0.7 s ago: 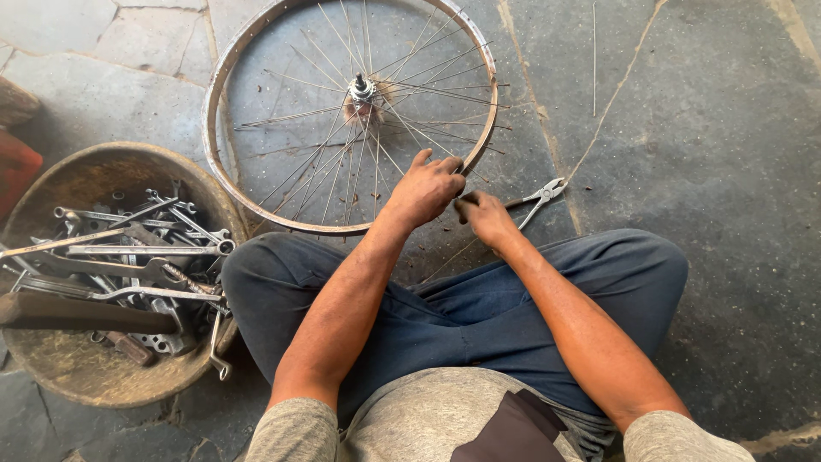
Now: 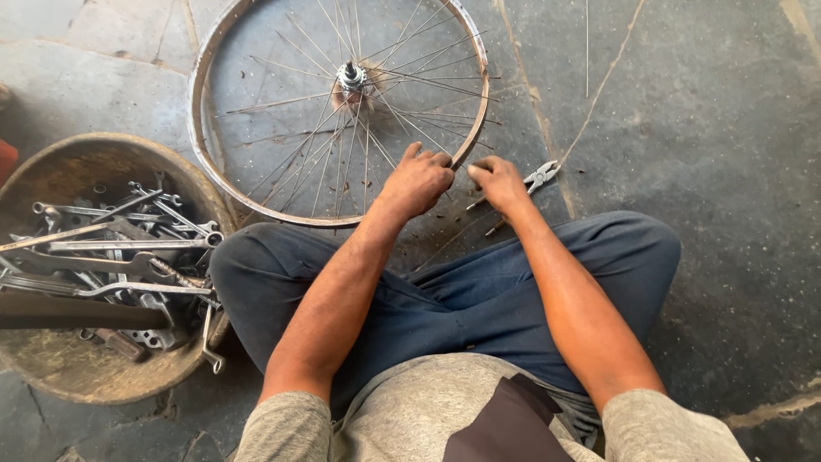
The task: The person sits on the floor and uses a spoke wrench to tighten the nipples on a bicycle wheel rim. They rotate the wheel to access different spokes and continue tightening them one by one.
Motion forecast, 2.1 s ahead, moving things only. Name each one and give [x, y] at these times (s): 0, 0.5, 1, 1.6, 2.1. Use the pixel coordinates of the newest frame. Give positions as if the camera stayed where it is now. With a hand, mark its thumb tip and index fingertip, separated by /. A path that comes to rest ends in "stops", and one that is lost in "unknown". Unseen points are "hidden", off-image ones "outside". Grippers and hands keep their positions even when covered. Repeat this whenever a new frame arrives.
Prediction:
small round metal spoke wrench: [451, 198] [450, 203] [465, 187] [457, 188] [460, 200]
left hand: [436, 181]/[441, 185] [430, 185]/[428, 183] [435, 164]/[429, 162] stops
right hand: [471, 170]/[476, 168] [451, 195]/[452, 203] [464, 178]/[460, 175] [463, 188]/[455, 183] [460, 191]/[453, 183]

